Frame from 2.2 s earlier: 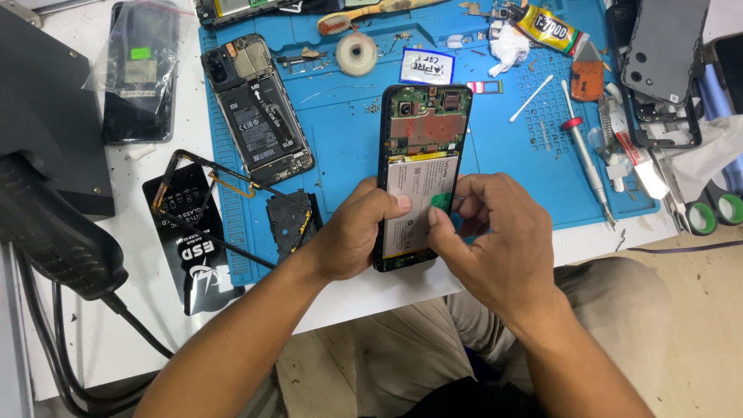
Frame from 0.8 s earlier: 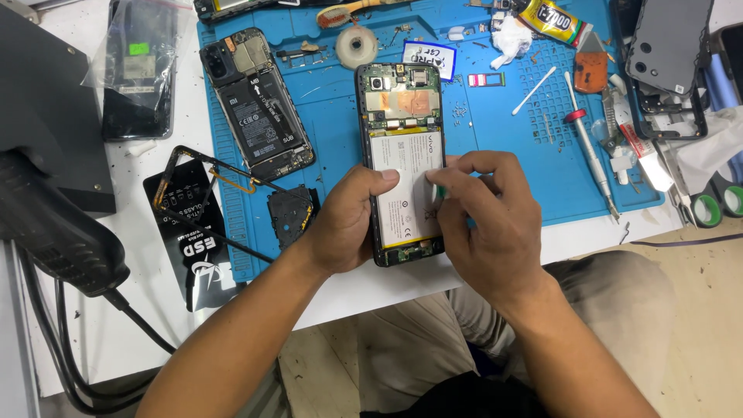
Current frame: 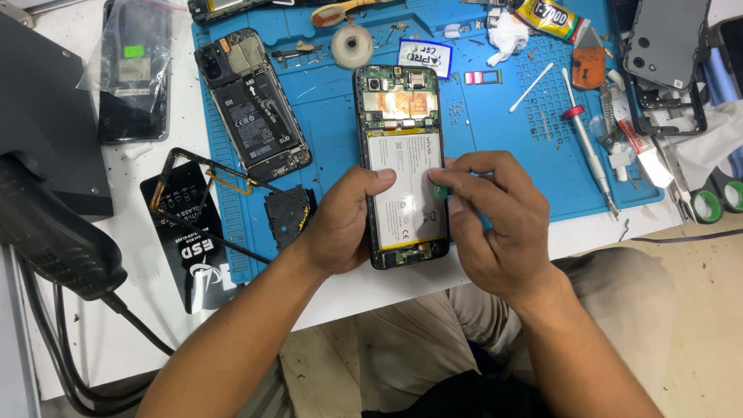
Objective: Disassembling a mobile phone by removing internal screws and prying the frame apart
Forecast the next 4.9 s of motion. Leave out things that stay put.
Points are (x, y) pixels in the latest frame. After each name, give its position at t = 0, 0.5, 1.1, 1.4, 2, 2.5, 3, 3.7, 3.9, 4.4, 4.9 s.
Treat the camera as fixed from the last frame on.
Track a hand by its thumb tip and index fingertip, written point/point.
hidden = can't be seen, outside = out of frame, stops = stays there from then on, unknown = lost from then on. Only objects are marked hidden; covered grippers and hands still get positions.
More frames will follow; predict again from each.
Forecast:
opened Vivo phone with white battery and green pull tab: (402, 166) (402, 166) (403, 159) (407, 160) (408, 161) (414, 167) (423, 177) (432, 186) stops
left hand: (388, 175)/(431, 148) (390, 175)/(435, 149) (400, 190)/(447, 149) (402, 191)/(453, 153) (398, 189)/(446, 160) (397, 187)/(472, 172) (409, 201)/(448, 187) (410, 209)/(452, 189) stops
right hand: (463, 193)/(438, 172) (441, 192)/(437, 171) (430, 193)/(451, 179) (438, 190)/(454, 207) (447, 192)/(457, 206) (468, 197)/(473, 217) (465, 202)/(484, 186) (471, 212)/(485, 169) (469, 211)/(489, 169) stops

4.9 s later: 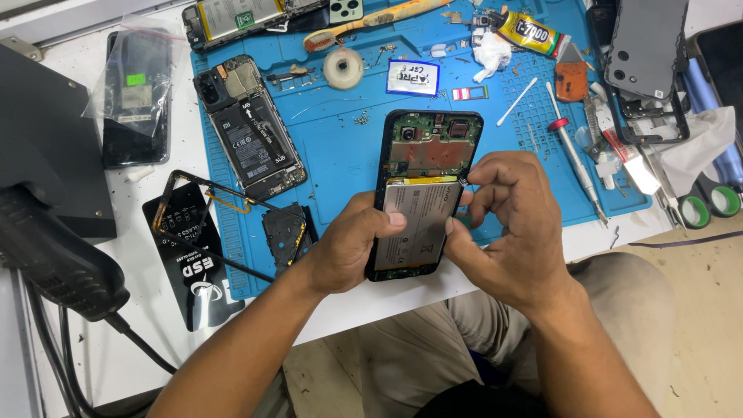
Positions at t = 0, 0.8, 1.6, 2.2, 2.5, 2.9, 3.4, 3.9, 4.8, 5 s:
opened Vivo phone with white battery and green pull tab: (421, 196) (419, 195) (415, 188) (412, 181) (417, 180) (424, 185) (407, 247) (405, 226) (409, 217) (410, 215)
left hand: (400, 219)/(442, 198) (398, 213)/(437, 192) (392, 204)/(437, 186) (395, 207)/(442, 186) (399, 211)/(446, 194) (369, 224)/(462, 202) (374, 183)/(463, 243) (394, 183)/(461, 232) (396, 187)/(454, 209) (394, 188)/(443, 234)
right hand: (458, 219)/(478, 179) (458, 220)/(468, 164) (435, 227)/(462, 224) (458, 207)/(466, 217) (463, 206)/(469, 212) (487, 183)/(498, 186) (438, 202)/(428, 214) (421, 195)/(411, 188) (400, 206)/(411, 217) (390, 207)/(419, 227)

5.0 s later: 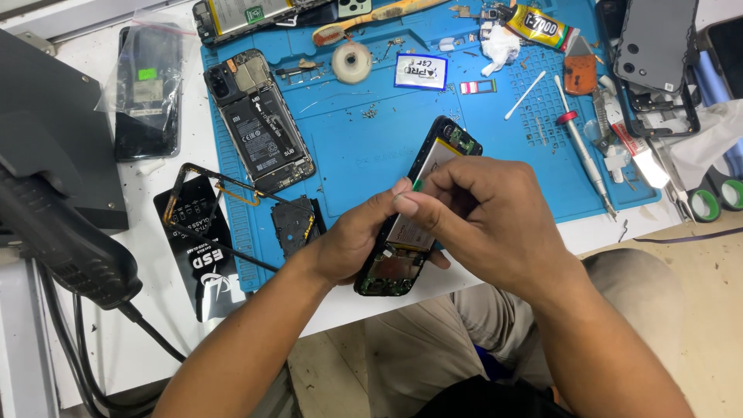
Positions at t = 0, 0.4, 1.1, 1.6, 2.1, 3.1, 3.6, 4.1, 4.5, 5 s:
opened Vivo phone with white battery and green pull tab: (418, 207) (412, 200) (414, 209) (414, 213) (417, 213) (428, 253) (470, 164) (443, 194) (436, 191) (433, 192)
left hand: (402, 181)/(450, 227) (388, 170)/(453, 179) (393, 174)/(441, 171) (405, 172)/(456, 171) (407, 171)/(461, 181) (435, 212)/(448, 237) (363, 152)/(409, 132) (440, 238)/(418, 130) (437, 253)/(440, 176) (439, 247)/(433, 160)
right hand: (399, 198)/(426, 218) (400, 195)/(424, 227) (397, 204)/(424, 232) (402, 197)/(408, 233) (404, 197)/(406, 231) (449, 191)/(429, 144) (527, 199)/(534, 178) (484, 214)/(478, 179) (449, 263)/(468, 172) (451, 254)/(473, 176)

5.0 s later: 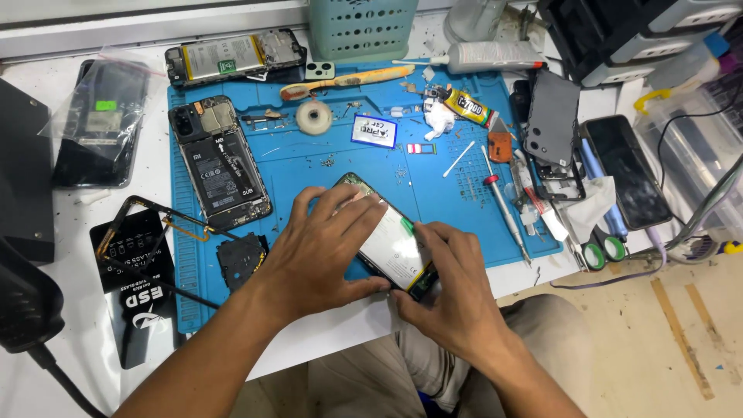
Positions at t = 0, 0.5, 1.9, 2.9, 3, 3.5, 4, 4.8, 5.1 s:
opened Vivo phone with white battery and green pull tab: (383, 237) (377, 242) (378, 245) (373, 243) stops
left hand: (387, 288)/(384, 208) (391, 294)/(394, 220) (389, 290)/(387, 237) (388, 287)/(381, 243) (388, 288)/(380, 243) (388, 289)/(380, 245) (389, 288)/(387, 242) stops
right hand: (398, 295)/(417, 225) (400, 297)/(410, 227) (444, 261)/(441, 243) (429, 268)/(421, 262) (430, 270)/(420, 263) (432, 268)/(422, 262) (421, 267)/(413, 257) (419, 263)/(414, 256) (421, 256)/(417, 253)

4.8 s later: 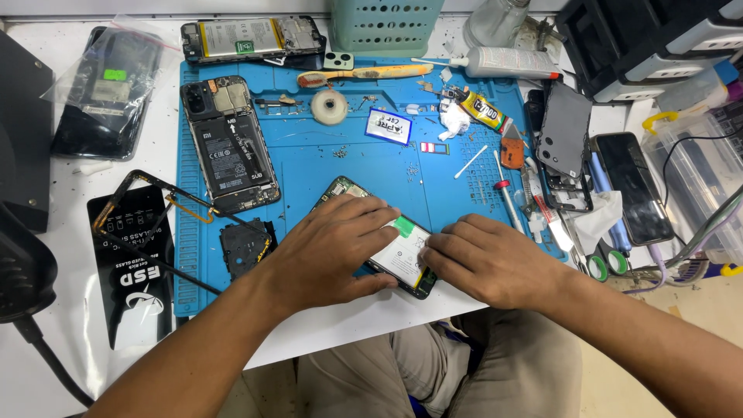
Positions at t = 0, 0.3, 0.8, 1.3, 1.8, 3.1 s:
left hand: (394, 284)/(395, 237) (395, 283)/(396, 237) (396, 284)/(393, 237) (394, 280)/(391, 237) (394, 281)/(388, 239) (422, 334)/(396, 329)
right hand: (430, 260)/(424, 253) (431, 253)/(427, 250) (433, 249)/(434, 241) (435, 249)/(435, 238) (438, 247)/(435, 235) (413, 286)/(411, 229)

